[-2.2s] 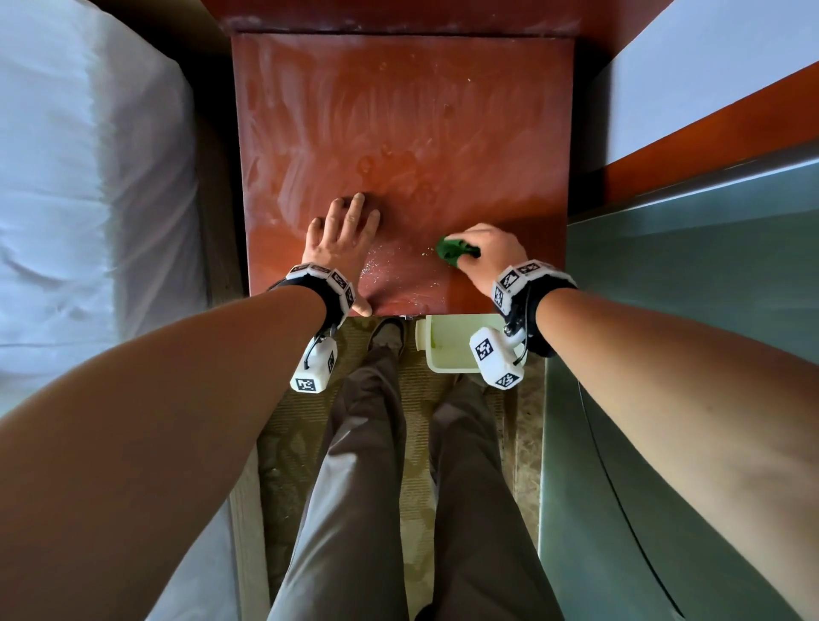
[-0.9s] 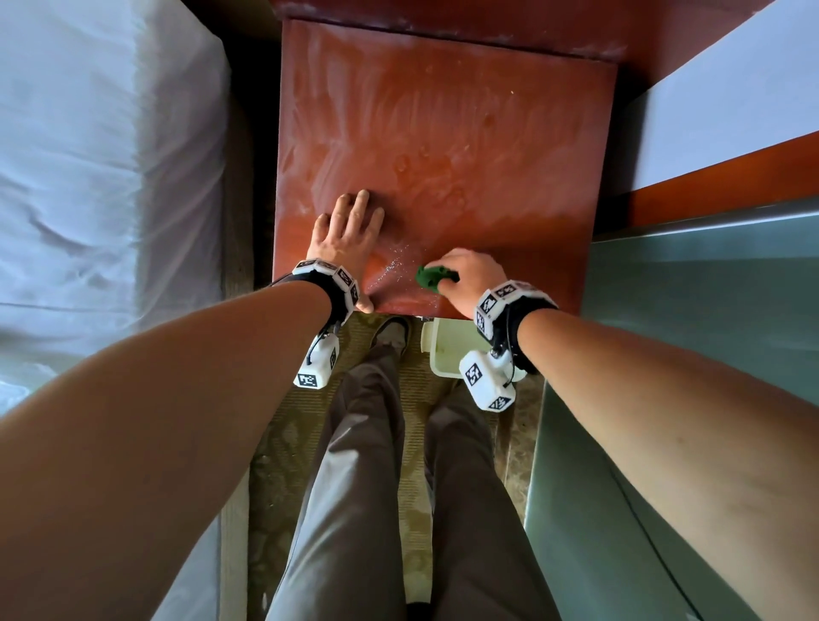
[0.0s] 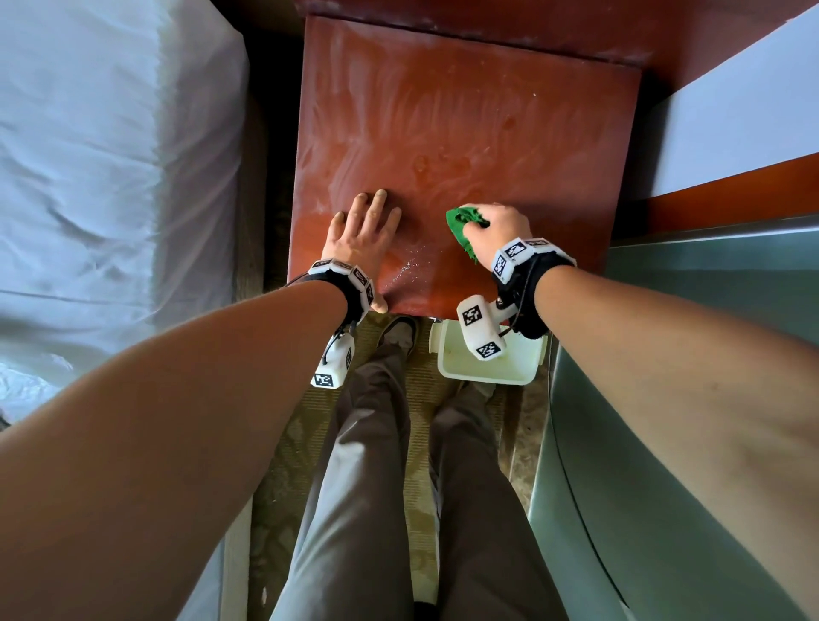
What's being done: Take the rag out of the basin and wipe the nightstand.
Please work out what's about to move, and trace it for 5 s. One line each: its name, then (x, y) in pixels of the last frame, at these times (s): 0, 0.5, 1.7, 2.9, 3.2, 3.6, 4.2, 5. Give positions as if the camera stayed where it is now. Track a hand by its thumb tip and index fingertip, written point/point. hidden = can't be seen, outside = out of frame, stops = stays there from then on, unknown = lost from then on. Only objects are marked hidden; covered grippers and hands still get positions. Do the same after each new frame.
green rag: (465, 228) (416, 303) (389, 287) (467, 254) (523, 250) (561, 239) (536, 218) (549, 201)
left hand: (387, 314)/(392, 205) (387, 314)/(393, 206) (351, 318)/(353, 211) (454, 218)/(443, 236) (501, 231)/(491, 223) (548, 210)/(542, 212) (523, 184)/(516, 194) (522, 203)/(519, 201)
right hand: (475, 223)/(463, 208) (426, 299)/(406, 290) (398, 286)/(377, 276) (476, 253)/(466, 230) (533, 238)/(520, 222) (587, 219)/(561, 187) (561, 183)/(547, 174) (581, 164)/(565, 151)

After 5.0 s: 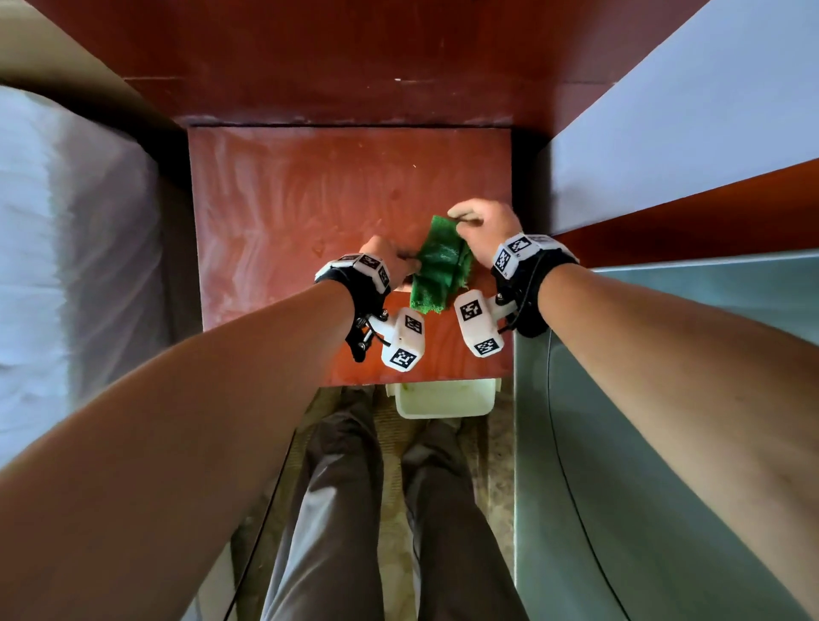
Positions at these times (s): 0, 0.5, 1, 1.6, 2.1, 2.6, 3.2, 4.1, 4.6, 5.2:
green rag: (442, 262) (433, 261) (417, 261) (479, 280) (424, 266) (495, 206) (488, 270) (429, 187) (504, 181) (382, 176)
left hand: (418, 268)/(417, 263) (392, 262)/(378, 212) (378, 296)/(371, 199) (380, 299)/(372, 197) (379, 298)/(372, 197) (381, 298)/(373, 196) (380, 298)/(373, 195) (362, 265)/(333, 165) stops
right hand: (460, 228)/(446, 217) (439, 257)/(441, 230) (406, 279)/(404, 250) (477, 297)/(460, 277) (426, 287)/(408, 270) (488, 215)/(484, 196) (492, 273)/(495, 252) (426, 205)/(414, 178) (501, 199)/(504, 170) (389, 196)/(365, 178)

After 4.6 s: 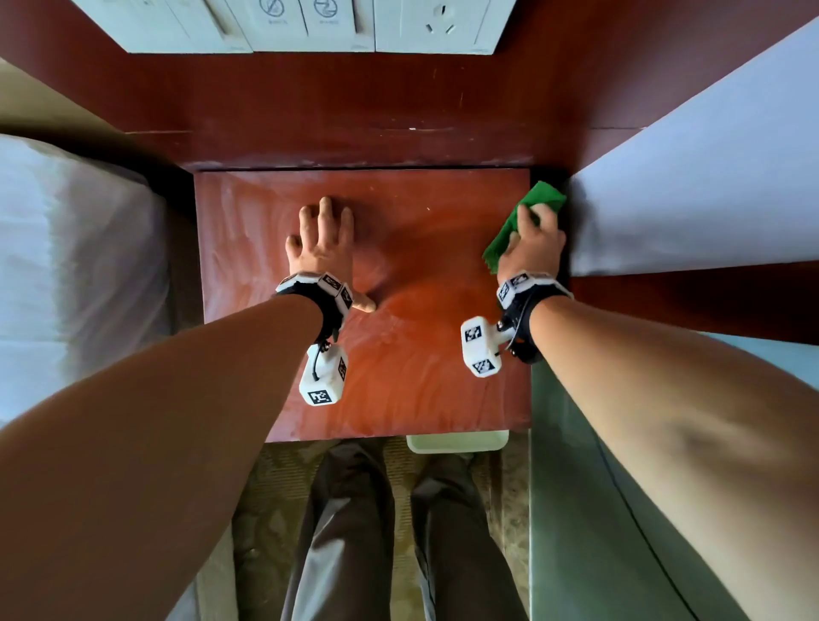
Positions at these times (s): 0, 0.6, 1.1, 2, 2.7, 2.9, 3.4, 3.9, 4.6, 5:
green rag: (522, 223) (395, 219) (497, 200) (338, 188) (435, 189) (325, 221) (477, 293) (311, 290) (286, 280) (266, 188)
left hand: (373, 312)/(342, 208) (372, 311)/(342, 208) (375, 310)/(344, 207) (283, 304)/(241, 199) (281, 306)/(242, 199) (281, 306)/(240, 199) (282, 304)/(239, 196) (281, 303)/(241, 196) (271, 305)/(223, 206) (264, 352)/(216, 248)
right hand: (519, 242)/(521, 211) (402, 240)/(376, 222) (492, 234)/(478, 196) (343, 221)/(319, 192) (428, 231)/(418, 186) (335, 267)/(307, 228) (465, 332)/(459, 288) (313, 342)/(290, 294) (302, 316)/(269, 289) (287, 224)/(258, 196)

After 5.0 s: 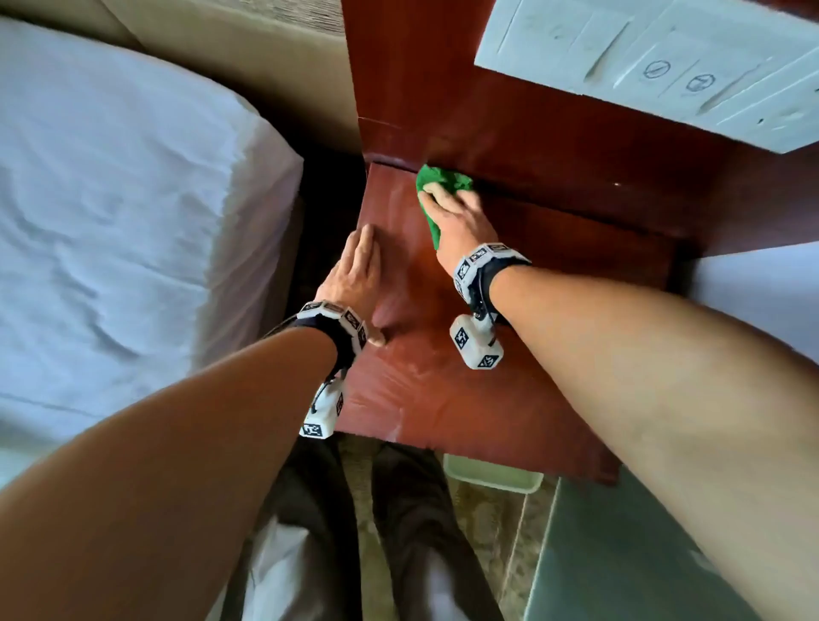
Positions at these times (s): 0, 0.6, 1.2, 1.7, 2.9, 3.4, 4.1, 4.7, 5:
green rag: (438, 196) (520, 211) (392, 212) (441, 293) (369, 274) (387, 204) (352, 357) (360, 325) (344, 386)
left hand: (388, 348)/(370, 238) (390, 346)/(367, 233) (385, 349)/(366, 236) (425, 294)/(419, 274) (388, 303)/(364, 254) (406, 239)/(381, 188) (374, 384)/(347, 338) (379, 355)/(358, 305) (369, 416)/(342, 369)
right hand: (447, 234)/(425, 201) (525, 243)/(505, 207) (422, 253)/(378, 226) (471, 257)/(459, 247) (458, 304)/(474, 255) (458, 302)/(475, 255) (454, 328)/(476, 283) (442, 410)/(455, 357) (443, 409)/(455, 355)

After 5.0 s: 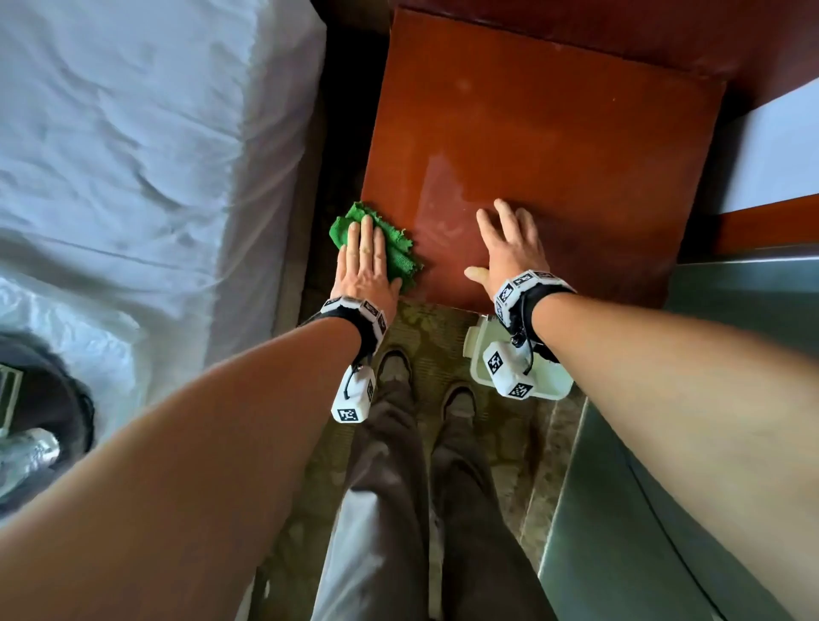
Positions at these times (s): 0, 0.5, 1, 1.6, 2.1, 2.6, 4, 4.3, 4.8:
green rag: (375, 245) (391, 266) (386, 263) (401, 233) (435, 154) (422, 232) (512, 216) (444, 261) (542, 275)
left hand: (399, 276)/(372, 228) (423, 295)/(389, 254) (419, 289)/(382, 251) (431, 267)/(400, 223) (458, 195)/(439, 143) (427, 273)/(430, 215) (427, 299)/(410, 193) (422, 302)/(407, 193) (459, 300)/(467, 198)
right hand: (473, 269)/(485, 213) (472, 267)/(484, 213) (470, 269)/(484, 212) (471, 270)/(484, 213) (471, 267)/(482, 211) (471, 268)/(484, 210) (499, 237)/(501, 197) (437, 282)/(432, 243) (524, 303)/(530, 260)

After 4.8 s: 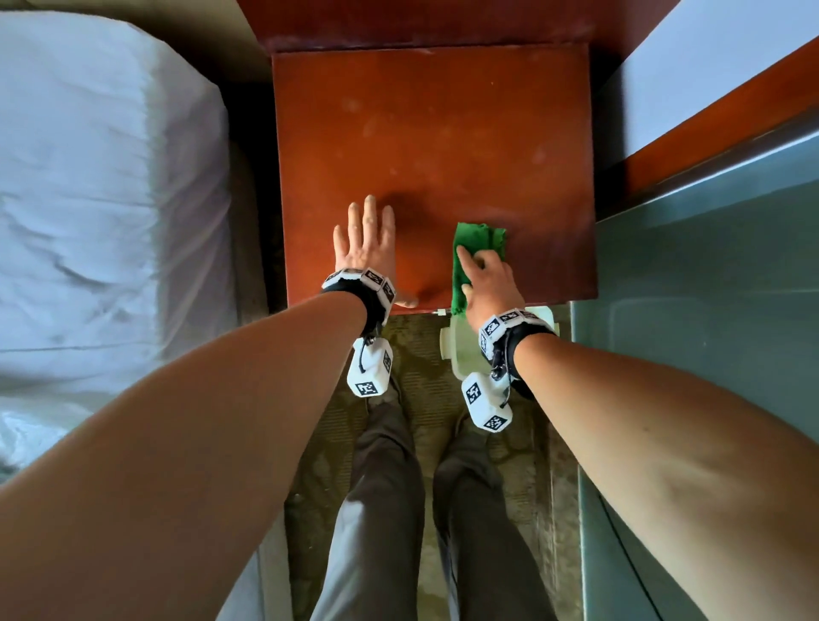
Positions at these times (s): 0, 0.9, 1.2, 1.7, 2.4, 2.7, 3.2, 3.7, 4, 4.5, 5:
green rag: (475, 259) (507, 204) (580, 264) (537, 246) (407, 168) (549, 167) (408, 115) (435, 69) (357, 74) (306, 70) (391, 162)
left hand: (403, 304)/(381, 206) (437, 307)/(395, 210) (438, 307)/(394, 209) (436, 301)/(396, 210) (359, 232)/(320, 130) stops
right hand: (466, 289)/(460, 248) (499, 241)/(490, 192) (562, 289)/(583, 245) (507, 277)/(536, 230) (411, 207)/(394, 154) (525, 190)/(552, 146) (414, 151)/(390, 109) (427, 91)/(444, 50) (355, 103)/(353, 52) (317, 102)/(288, 68) (418, 187)/(374, 169)

